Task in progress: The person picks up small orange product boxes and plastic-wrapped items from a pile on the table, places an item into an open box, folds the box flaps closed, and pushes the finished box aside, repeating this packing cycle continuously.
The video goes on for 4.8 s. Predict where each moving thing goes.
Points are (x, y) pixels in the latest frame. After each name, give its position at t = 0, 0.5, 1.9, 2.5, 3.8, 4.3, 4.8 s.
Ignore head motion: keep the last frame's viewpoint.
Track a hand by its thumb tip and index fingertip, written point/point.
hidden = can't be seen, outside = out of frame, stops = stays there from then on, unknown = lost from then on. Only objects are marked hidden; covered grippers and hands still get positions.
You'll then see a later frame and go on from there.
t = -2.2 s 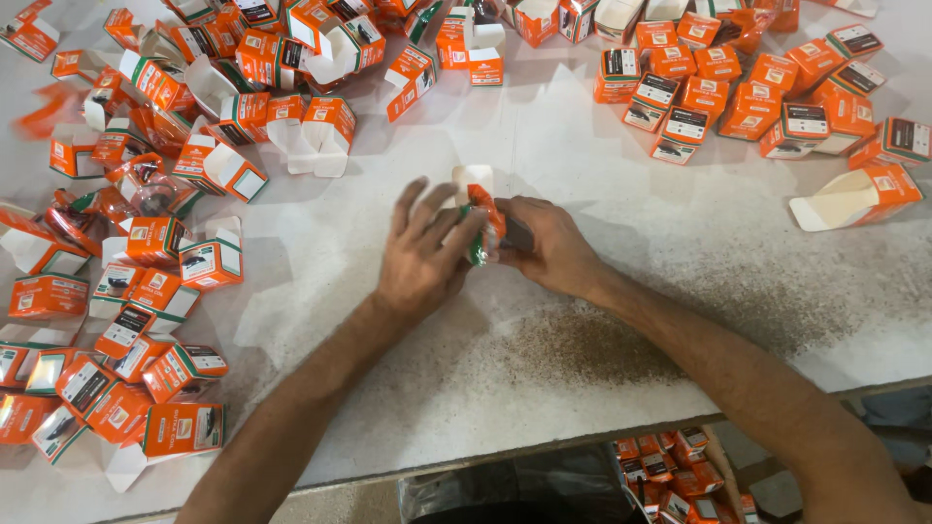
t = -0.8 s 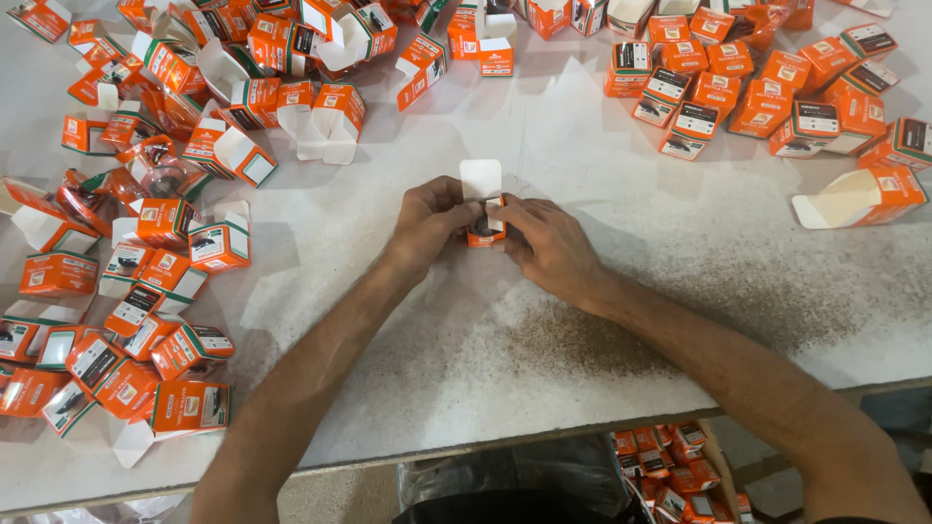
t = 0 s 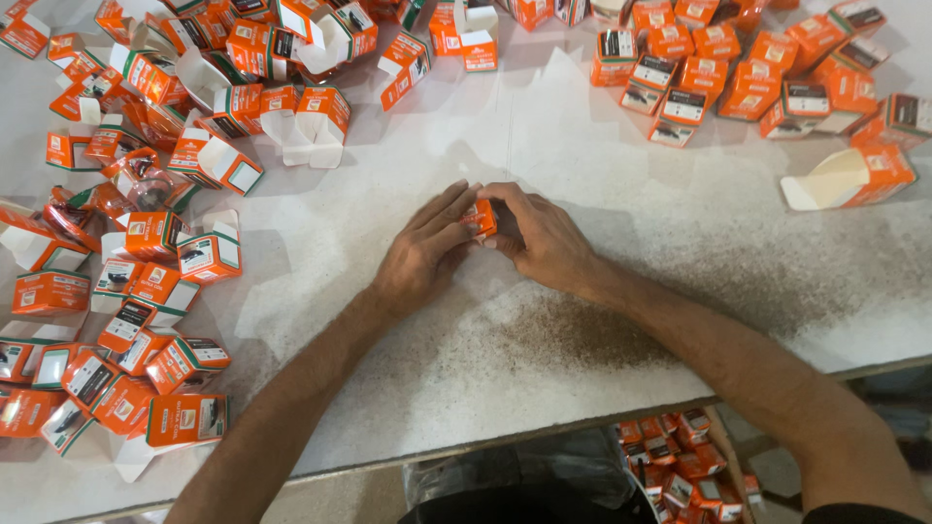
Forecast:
orange product box: (486, 218) (587, 111) (612, 82) stops
orange product box: hidden hidden (509, 199) (503, 204) (486, 207) (498, 211) (584, 100)
plastic-wrapped item: hidden hidden (478, 141) (492, 209) hidden hidden hidden
left hand: (477, 246)/(477, 223) (467, 131)/(458, 85) (464, 156)/(473, 135) (494, 202)/(480, 173) (479, 201)/(482, 175) (492, 232)/(488, 217) (437, 145)/(431, 93)
right hand: (485, 244)/(487, 197) (538, 171)/(553, 130) (512, 230)/(511, 179) (495, 243)/(492, 186) (508, 243)/(502, 185) (502, 242)/(511, 193) (530, 175)/(564, 103)

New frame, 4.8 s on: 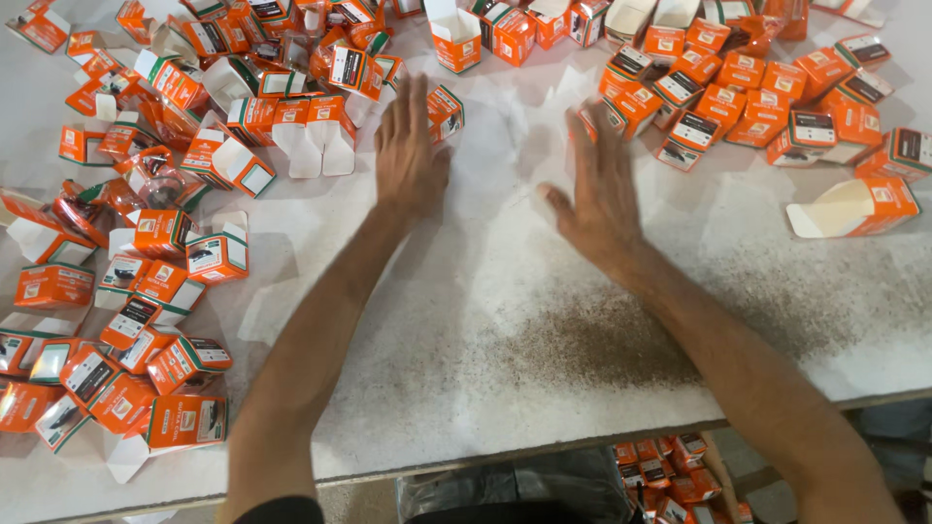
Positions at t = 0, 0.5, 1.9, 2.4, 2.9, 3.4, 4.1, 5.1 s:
orange product box: (441, 112) (546, 156) (549, 179) (534, 182) (521, 173) (523, 179) (501, 243) (486, 239)
plastic-wrapped item: hidden hidden (205, 176) (253, 167) (325, 169) (325, 169) (281, 133) (480, 238)
left hand: (444, 146)/(441, 94) (379, 82)/(367, 19) outside (254, 116)/(206, 133) (404, 252)/(396, 185) (210, 123)/(210, 83) (288, 118)/(276, 99) (479, 236)/(459, 211)
right hand: (537, 185)/(575, 117) (555, 196)/(550, 163) (557, 216)/(569, 171) (541, 219)/(555, 175) (525, 214)/(540, 170) (525, 216)/(537, 174) (503, 272)/(502, 221) (486, 276)/(485, 222)

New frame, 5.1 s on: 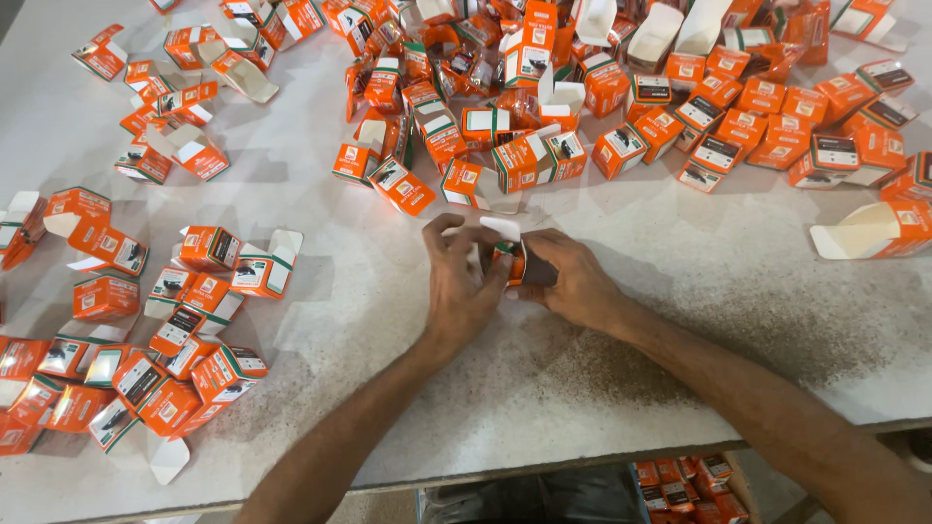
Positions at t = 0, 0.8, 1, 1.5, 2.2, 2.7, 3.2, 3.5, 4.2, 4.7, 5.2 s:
orange product box: (510, 259) (505, 259) (508, 260) (513, 264) (686, 180) stops
orange product box: (466, 183) (466, 183) (466, 183) (466, 183) (468, 202) (519, 233) (512, 262) (509, 258) (497, 256) (497, 258) (508, 260)
plastic-wrapped item: hidden hidden hidden hidden hidden hidden (460, 224) (499, 249) (500, 261) hidden hidden
left hand: (503, 258)/(483, 235) (504, 247)/(501, 248) (502, 279)/(514, 248) (517, 295)/(512, 274) (474, 226)/(467, 187) (404, 135)/(384, 110) (439, 222)/(444, 191) (493, 290)/(502, 244) (498, 251)/(495, 236) (491, 253)/(491, 247) (503, 280)/(500, 256)
right hand: (509, 298)/(509, 244) (513, 292)/(515, 256) (517, 287)/(529, 251) (518, 292)/(518, 262) (513, 266)/(511, 234) (506, 275)/(525, 220) (505, 295)/(508, 243) (506, 298)/(508, 244) (503, 295)/(521, 229) (505, 292)/(507, 254) (512, 284)/(516, 250)

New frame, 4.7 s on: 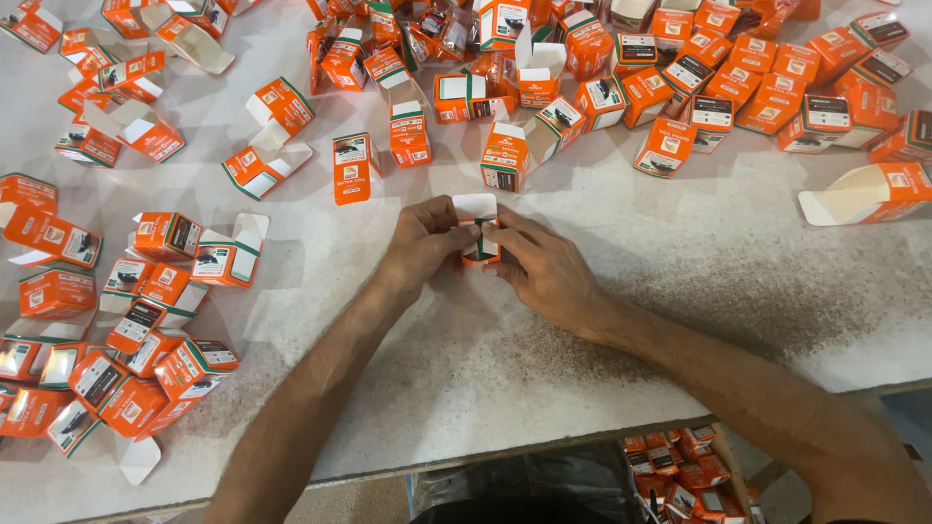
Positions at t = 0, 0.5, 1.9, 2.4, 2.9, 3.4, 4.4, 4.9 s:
orange product box: (478, 236) (489, 238) (634, 128) stops
orange product box: (504, 157) (504, 157) (527, 190) (510, 225) (501, 233) (486, 230) (497, 239) (497, 250)
plastic-wrapped item: hidden hidden hidden (464, 177) (500, 240) (492, 231) hidden hidden
left hand: (473, 230)/(473, 224) (486, 258)/(481, 233) (506, 92)/(502, 41) (449, 185)/(440, 150) (495, 250)/(492, 222) (480, 220)/(481, 209) (491, 261)/(495, 223) (484, 268)/(485, 245)
right hand: (489, 271)/(489, 231) (495, 262)/(498, 226) (518, 220)/(530, 177) (502, 260)/(506, 219) (495, 276)/(492, 223) (494, 269)/(509, 207) (495, 264)/(515, 219) (499, 265)/(497, 222)

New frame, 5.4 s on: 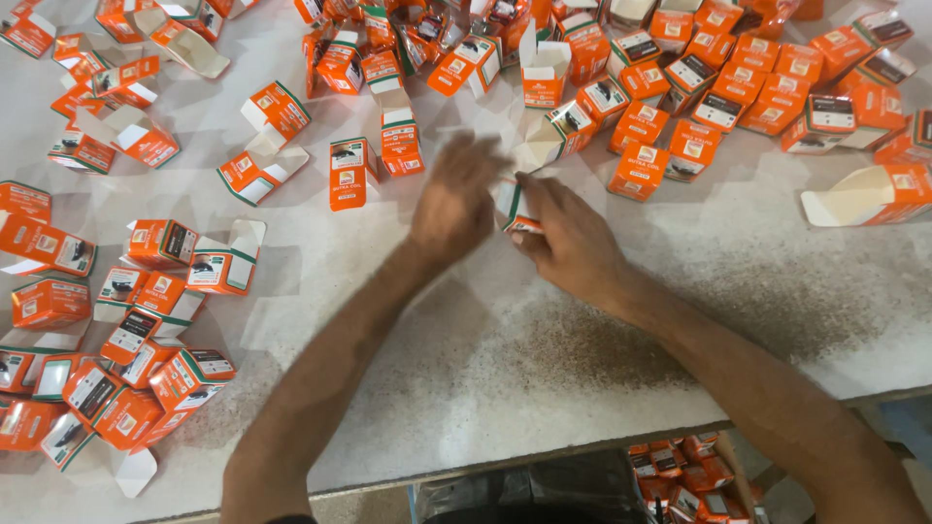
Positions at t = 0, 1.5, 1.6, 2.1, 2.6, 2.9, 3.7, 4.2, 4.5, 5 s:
orange product box: (521, 208) (495, 239) (486, 236) (484, 233) (483, 240) (493, 250) (544, 214) (655, 154) stops
orange product box: (561, 132) (561, 132) (561, 132) (561, 132) (561, 132) (561, 132) (561, 132) (583, 163) (531, 191) (518, 227)
plastic-wrapped item: hidden (376, 35) (376, 35) (376, 35) (376, 35) (376, 35) (376, 35) (376, 35) (414, 87) (474, 170)
left hand: (467, 183)/(492, 151) (487, 261)/(486, 226) (475, 249)/(474, 223) (476, 229)/(475, 212) (470, 221)/(478, 223) (482, 255)/(497, 221) (478, 251)/(479, 223) (543, 186)/(567, 166) (407, 62)/outside (458, 190)/(452, 140)
right hand: (514, 238)/(526, 170) (495, 273)/(494, 224) (488, 279)/(495, 224) (489, 274)/(504, 207) (498, 270)/(489, 226) (492, 269)/(513, 224) (541, 232)/(545, 189) (567, 191)/(597, 120) (523, 226)/(559, 171) (512, 258)/(518, 217)

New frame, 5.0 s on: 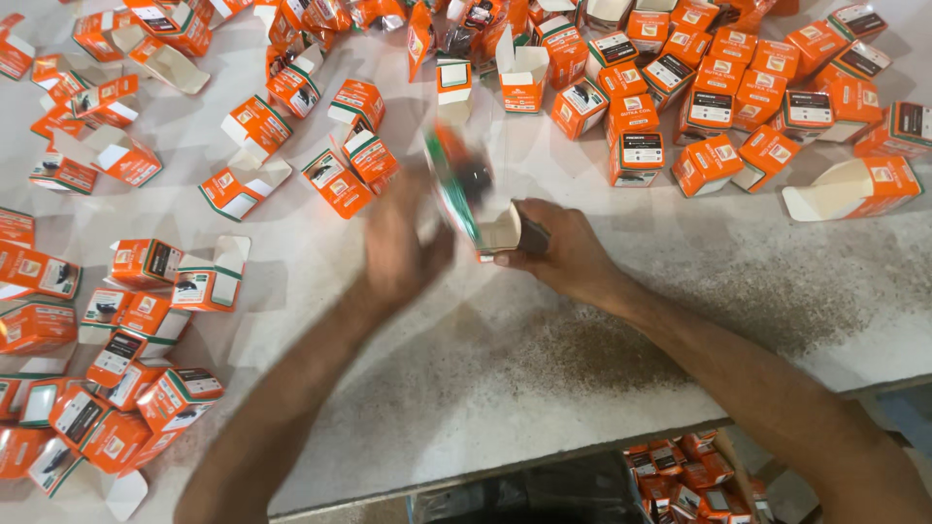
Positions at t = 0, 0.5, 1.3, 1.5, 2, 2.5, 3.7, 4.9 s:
orange product box: (504, 233) (490, 233) (479, 236) (481, 238) (503, 240) (508, 211) (753, 79) (753, 79)
orange product box: (521, 80) (521, 80) (521, 80) (521, 80) (521, 80) (521, 80) (592, 129) (513, 227)
plastic-wrapped item: (457, 178) (484, 235) (478, 233) hidden hidden hidden hidden hidden
left hand: (443, 197)/(433, 148) (481, 246)/(476, 224) (455, 226)/(467, 226) (479, 222)/(477, 218) (477, 255)/(481, 233) (466, 262)/(466, 226) (530, 80)/(536, 39) (507, 253)/(505, 225)
right hand: (501, 263)/(505, 221) (488, 274)/(487, 219) (489, 266)/(488, 227) (489, 266)/(493, 235) (485, 264)/(504, 217) (505, 232)/(501, 185) (570, 174)/(583, 125) (511, 270)/(507, 216)

